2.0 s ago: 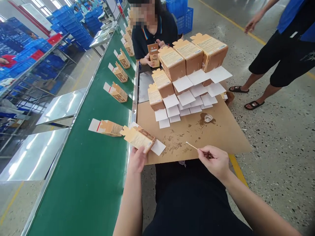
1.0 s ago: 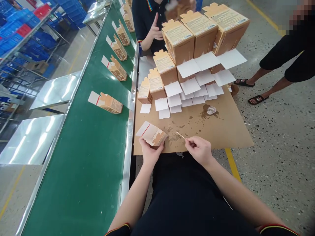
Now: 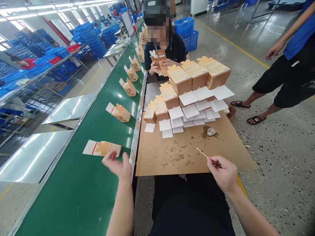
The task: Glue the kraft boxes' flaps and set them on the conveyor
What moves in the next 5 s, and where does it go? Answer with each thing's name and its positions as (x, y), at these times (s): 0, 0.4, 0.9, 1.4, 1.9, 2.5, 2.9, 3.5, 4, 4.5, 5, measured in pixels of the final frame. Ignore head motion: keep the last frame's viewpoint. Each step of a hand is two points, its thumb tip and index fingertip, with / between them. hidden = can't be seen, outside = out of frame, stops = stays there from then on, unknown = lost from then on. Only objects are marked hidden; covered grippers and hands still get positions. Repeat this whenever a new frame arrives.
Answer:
glue swab stick: (202, 153) (198, 152) (183, 160) (173, 163) (186, 155) (191, 153) (197, 150) (203, 152) (186, 158) (173, 160) (184, 150)
kraft box with white flaps: (150, 113) (151, 111) (151, 145) (152, 145) (160, 150) (107, 157) (119, 123) stops
kraft box with white flaps: hidden hidden hidden hidden (149, 112) (149, 112) (149, 112) (147, 114) (149, 144) (154, 143) (157, 145)
left hand: (123, 149)/(110, 150) (151, 111)/(147, 112) (154, 152)/(147, 145) (158, 152)/(149, 145) (164, 159)/(153, 150) (121, 155)/(106, 154) (112, 162)/(93, 166) (146, 116)/(143, 117) (159, 150)/(153, 144) (164, 149)/(155, 143) (167, 152)/(153, 144)
right hand: (207, 156)/(207, 163) (203, 156)/(203, 163) (190, 163)/(190, 170) (178, 165)/(180, 173) (192, 159)/(191, 165) (196, 157)/(196, 164) (203, 154)/(203, 160) (209, 157)/(209, 163) (192, 163)/(193, 170) (177, 162)/(180, 169) (188, 154)/(189, 161)

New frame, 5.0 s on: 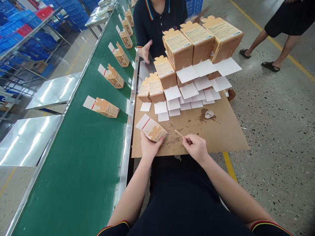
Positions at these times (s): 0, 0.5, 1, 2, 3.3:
glue swab stick: (180, 134) (185, 137) (194, 135) (202, 133) (173, 136)
kraft box with white flaps: (153, 129) (156, 131) (89, 144) (104, 70) (104, 70)
kraft box with white flaps: (145, 91) (145, 91) (145, 91) (138, 95) (150, 129)
left hand: (163, 137)/(149, 129) (163, 136)/(150, 128) (121, 133)/(98, 132) (141, 100)/(138, 101) (162, 133)/(151, 128)
right hand: (184, 138)/(185, 144) (190, 141)/(190, 148) (200, 139)/(199, 145) (208, 138)/(206, 145) (178, 140)/(180, 146)

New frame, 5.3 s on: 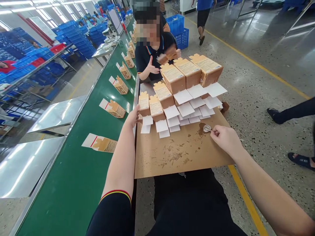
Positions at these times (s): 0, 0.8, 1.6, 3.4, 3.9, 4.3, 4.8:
glue swab stick: (210, 130) (211, 130) (214, 130) (188, 150) (202, 142) (202, 143) (174, 161)
kraft box with white flaps: (144, 104) (144, 110) (134, 127) (96, 166) (112, 129) stops
kraft box with white flaps: hidden hidden hidden (144, 109) (144, 109) (141, 109) (147, 149)
left hand: (142, 105)/(142, 110) (141, 111)/(142, 115) (136, 128)/(138, 124) (113, 163)/(92, 165) (127, 127)/(128, 126) (139, 110)/(138, 110) (152, 153)/(144, 148)
right hand: (212, 132)/(216, 137) (214, 132)/(217, 136) (219, 136)/(219, 140) (194, 154)/(194, 160) (208, 147)/(208, 152) (209, 148)/(208, 154) (180, 163)/(181, 171)

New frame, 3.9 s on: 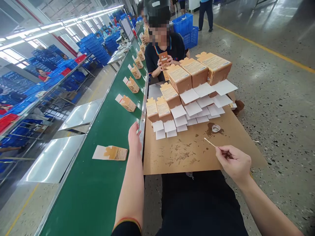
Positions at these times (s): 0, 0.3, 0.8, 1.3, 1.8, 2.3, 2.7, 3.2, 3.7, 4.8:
glue swab stick: (210, 143) (210, 144) (181, 161) (184, 158) (194, 156) (198, 152) (218, 139) (219, 130) (215, 135) (194, 151)
kraft box with white flaps: (152, 109) (149, 110) (154, 148) (156, 149) (164, 154) (115, 160) (115, 152) stops
kraft box with white flaps: hidden hidden (150, 114) (150, 114) (150, 114) (150, 114) (150, 114) (150, 115) (153, 144) (165, 154)
left hand: (136, 126)/(138, 125) (147, 110)/(147, 111) (159, 152)/(152, 147) (163, 154)/(152, 149) (174, 161)/(161, 153) (133, 157)/(117, 158) (124, 162)/(109, 165) (148, 113)/(147, 115) (154, 149)/(149, 140) (174, 162)/(159, 156)
right hand: (217, 148)/(217, 153) (218, 149)/(217, 155) (187, 164)/(189, 172) (189, 162)/(190, 169) (200, 160)/(200, 167) (204, 157)/(204, 164) (223, 143)/(223, 148) (221, 133)/(226, 138) (217, 141)/(217, 145) (201, 155)/(200, 161)

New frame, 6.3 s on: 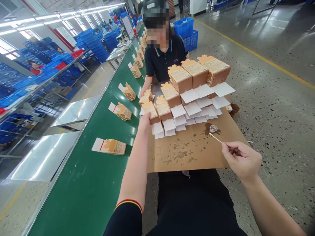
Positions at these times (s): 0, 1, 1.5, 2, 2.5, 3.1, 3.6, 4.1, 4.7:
glue swab stick: (216, 138) (179, 164) (191, 158) (195, 154) (212, 142) (219, 139) (173, 165) (175, 163) (187, 152)
kraft box with white flaps: (151, 112) (153, 148) (163, 157) (119, 154) (117, 143) stops
kraft box with white flaps: (146, 97) (146, 97) (146, 97) (146, 97) (146, 97) (143, 120) (149, 147) (150, 149) (158, 155)
left hand: (149, 110)/(145, 108) (160, 153)/(152, 150) (171, 164)/(155, 159) (134, 154)/(114, 156) (132, 144)/(125, 140) (141, 125)/(142, 123) (155, 154)/(147, 148) (157, 157)/(147, 149) (166, 163)/(150, 155)
right hand: (223, 142)/(222, 148) (185, 167)/(187, 175) (197, 162)/(197, 169) (201, 158)/(201, 165) (217, 147)/(217, 152) (226, 145)/(225, 150) (179, 167)/(182, 175) (180, 166)/(183, 175) (193, 157)/(193, 164)

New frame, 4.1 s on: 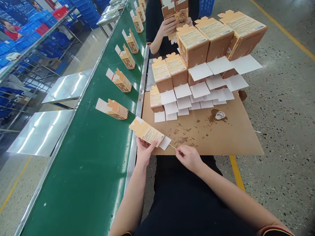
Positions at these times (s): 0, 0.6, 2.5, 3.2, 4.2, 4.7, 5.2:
glue swab stick: (174, 147) (187, 138) (223, 133) (173, 148) (197, 140) (223, 119) (226, 117)
kraft box with white flaps: (149, 133) (157, 139) (107, 117) stops
kraft box with white flaps: hidden hidden (141, 88) (153, 127) (111, 137) (104, 127) (104, 127)
left hand: (156, 140)/(146, 132) (164, 147)/(149, 139) (141, 92)/(143, 93) (161, 134)/(154, 129) (128, 138)/(109, 138) (124, 140)/(111, 142) (131, 93)/(131, 97)
right hand: (178, 151)/(180, 158) (193, 143)/(192, 149) (229, 139)/(227, 144) (179, 150)/(181, 159) (203, 145)/(202, 152) (223, 121)/(227, 128) (225, 119)/(231, 127)

